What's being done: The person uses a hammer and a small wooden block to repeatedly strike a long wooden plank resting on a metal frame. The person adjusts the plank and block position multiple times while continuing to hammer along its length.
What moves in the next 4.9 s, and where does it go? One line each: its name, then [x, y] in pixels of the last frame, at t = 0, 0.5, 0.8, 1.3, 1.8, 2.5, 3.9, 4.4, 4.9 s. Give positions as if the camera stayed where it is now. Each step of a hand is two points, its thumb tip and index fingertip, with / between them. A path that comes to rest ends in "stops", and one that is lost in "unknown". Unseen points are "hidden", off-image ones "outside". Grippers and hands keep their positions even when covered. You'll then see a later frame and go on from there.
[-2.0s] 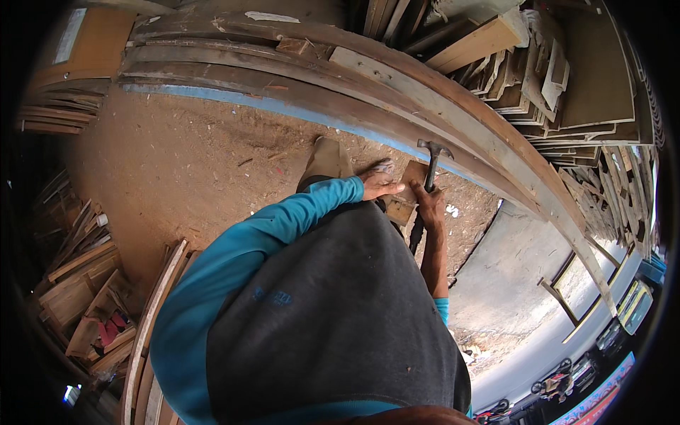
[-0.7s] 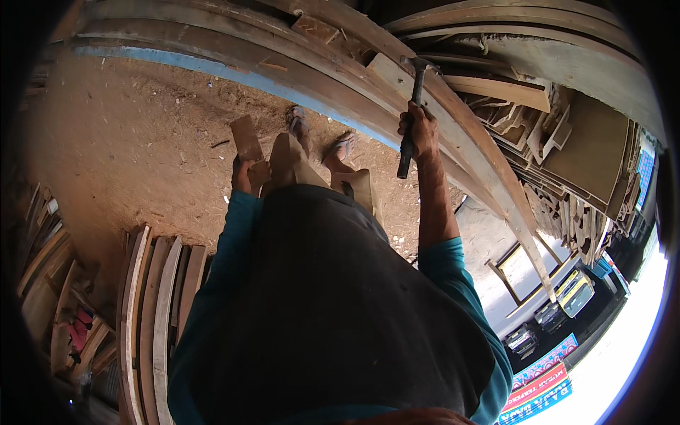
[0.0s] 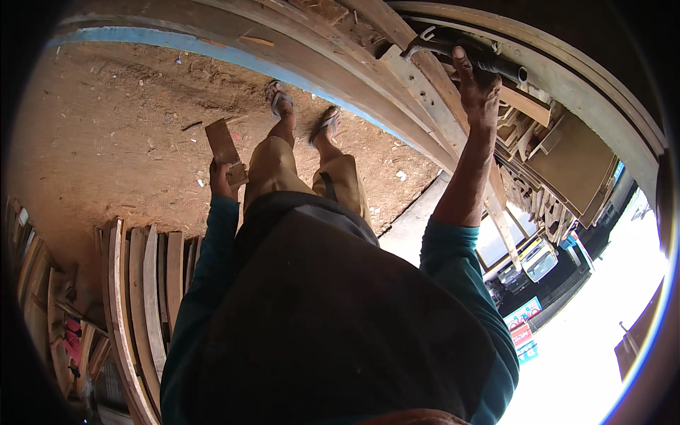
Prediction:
claw hammer with dark handle: [459, 56] [421, 29] [406, 24] [416, 23] [412, 26] [388, 36] [381, 28] [369, 24] [369, 21]
small wooden block: [224, 149] [260, 130] [263, 136] [272, 136] [370, 82] [375, 77] [377, 61] [380, 58] [387, 57]
left hand: [227, 164]/[226, 153] [262, 151]/[254, 137] [267, 156]/[258, 142] [276, 158]/[269, 145] [392, 90]/[375, 85] [408, 85]/[381, 85] [371, 52]/[368, 52] [384, 74]/[368, 54] [388, 77]/[373, 57]
right hand: [458, 52]/[460, 47] outside/[436, 2] outside outside outside outside outside outside outside

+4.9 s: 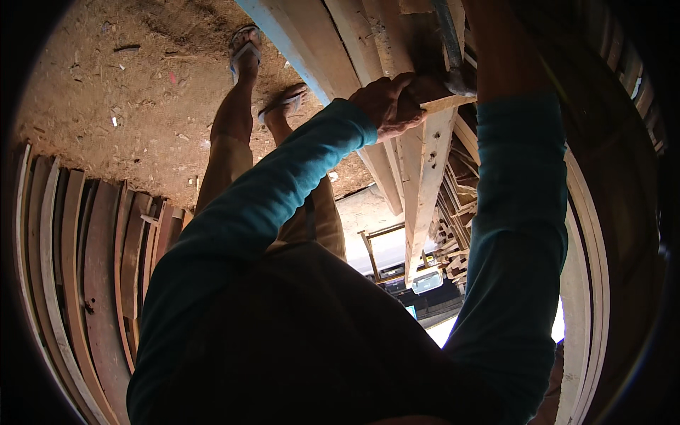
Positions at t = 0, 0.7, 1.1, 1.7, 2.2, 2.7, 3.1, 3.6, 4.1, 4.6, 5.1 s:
claw hammer with dark handle: [449, 40] [445, 44] [465, 35] [434, 35] [445, 33] [491, 61] [489, 70] [547, 133] [531, 140] [534, 170] [536, 165]
small wooden block: [433, 93] [430, 95] [436, 93] [433, 99] [417, 141] [342, 132] [324, 131] outside outside outside outside
left hand: [418, 120]/[412, 79] [412, 116]/[411, 70] [417, 122]/[419, 73] [421, 131]/[419, 90] [383, 166]/[398, 126] [316, 168]/[319, 121] [303, 161]/[301, 121] [371, 13]/outside outside outside outside
right hand: outside outside outside outside outside outside [551, 7]/[541, 16] [600, 122]/[575, 108] [615, 102]/[586, 109] [597, 170]/[574, 173] [580, 200]/[562, 196]

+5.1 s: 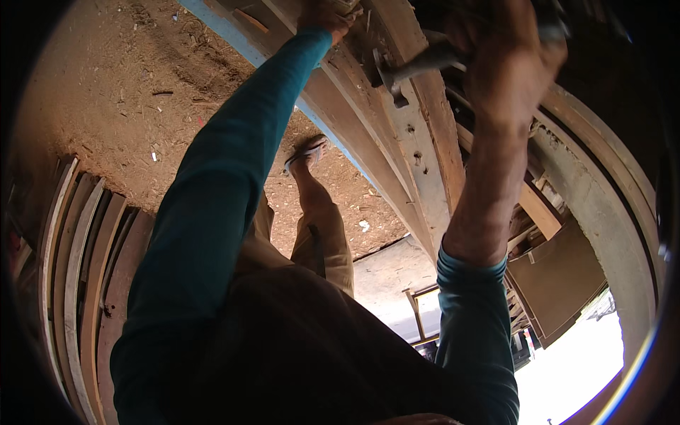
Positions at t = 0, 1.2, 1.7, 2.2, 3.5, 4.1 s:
claw hammer with dark handle: [441, 55] [431, 20] [411, 20] [410, 21] [442, 75] [402, 114]
small wooden block: [346, 7] [328, 55] [360, 115] [377, 100] [375, 95] [367, 85]
left hand: [351, 9]/[343, 6] [310, 96]/[294, 56] [327, 153]/[323, 110] [357, 138]/[350, 99] [356, 128]/[347, 89] [359, 124]/[370, 58]
right hand: [548, 70]/[522, 85] outside outside outside outside/[533, 35] outside/[512, 45]

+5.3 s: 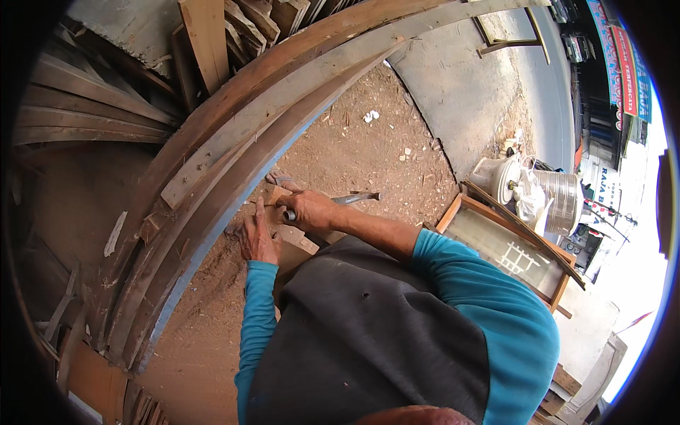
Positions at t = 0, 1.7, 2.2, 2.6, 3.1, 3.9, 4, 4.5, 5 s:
claw hammer with dark handle: [331, 204] [137, 240] [139, 225] [128, 237] [125, 218] [141, 178] [142, 177] [161, 164] [146, 173]
small wooden block: [273, 207] [306, 315] [317, 314] [296, 321] [283, 317] [289, 321] stops
left hand: [275, 235]/[258, 197] [313, 313]/[312, 317] [316, 315]/[323, 315] [298, 321]/[301, 323] [286, 318]/[290, 318] [292, 322]/[299, 322] stops
right hand: [282, 218]/[282, 208] [113, 256]/[119, 249] [116, 239]/[118, 232] [96, 243]/[101, 237] [88, 227]/[95, 218] [91, 162]/[101, 161] [93, 156]/[103, 156] [120, 120]/[133, 126] [102, 143]/[111, 143]

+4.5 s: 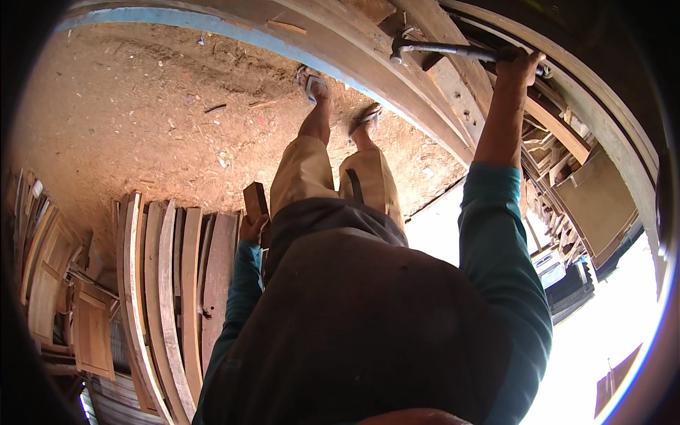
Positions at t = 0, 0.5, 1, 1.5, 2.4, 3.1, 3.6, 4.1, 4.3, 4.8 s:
claw hammer with dark handle: [465, 51] [471, 42] [467, 42] [389, 60] [411, 36] [471, 67] [439, 69] [486, 68] [496, 109] [473, 186]
small wooden block: [256, 205] [256, 202] [259, 149] [284, 131] [409, 56] [408, 54] [404, 47] [406, 52] [426, 54] [436, 147]
left hand: [264, 215]/[258, 214] [264, 212]/[256, 211] [273, 166]/[255, 158] [304, 154]/[277, 139] [411, 75]/[389, 53] [407, 77]/[388, 47] [405, 70]/[392, 23] [407, 71]/[398, 26] [413, 76]/[417, 34] [413, 155]/[453, 136]
right hand: [545, 56]/[522, 47] [542, 31]/[530, 31] [541, 28]/[523, 29] outside outside [522, 29]/[518, 54] [501, 3]/[505, 34] [558, 82]/[549, 97] [564, 134]/[554, 141] [471, 161]/[472, 150]

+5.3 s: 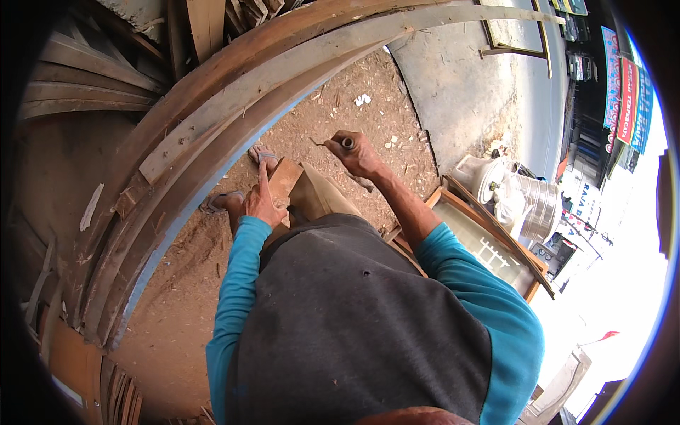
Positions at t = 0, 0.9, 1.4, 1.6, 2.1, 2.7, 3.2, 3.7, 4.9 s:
claw hammer with dark handle: [353, 159] [147, 234] [100, 224] [103, 202] [89, 241] [106, 235] [89, 231] [87, 232] [98, 198]
small wooden block: [282, 183] [148, 193] [147, 177] stops
left hand: [282, 205]/[261, 164] [165, 200]/[153, 205] [159, 180]/[145, 185] [157, 182]/[145, 185] [157, 184]/[148, 184] [160, 178]/[149, 182] [159, 184]/[149, 186] stops
right hand: [333, 141]/[336, 144] [120, 228]/[141, 212] [67, 246]/[74, 231] [68, 234]/[70, 220] [60, 253]/[67, 247] [62, 241]/[66, 240] [57, 234]/[64, 232] [56, 228]/[62, 225] [67, 175]/[76, 178]

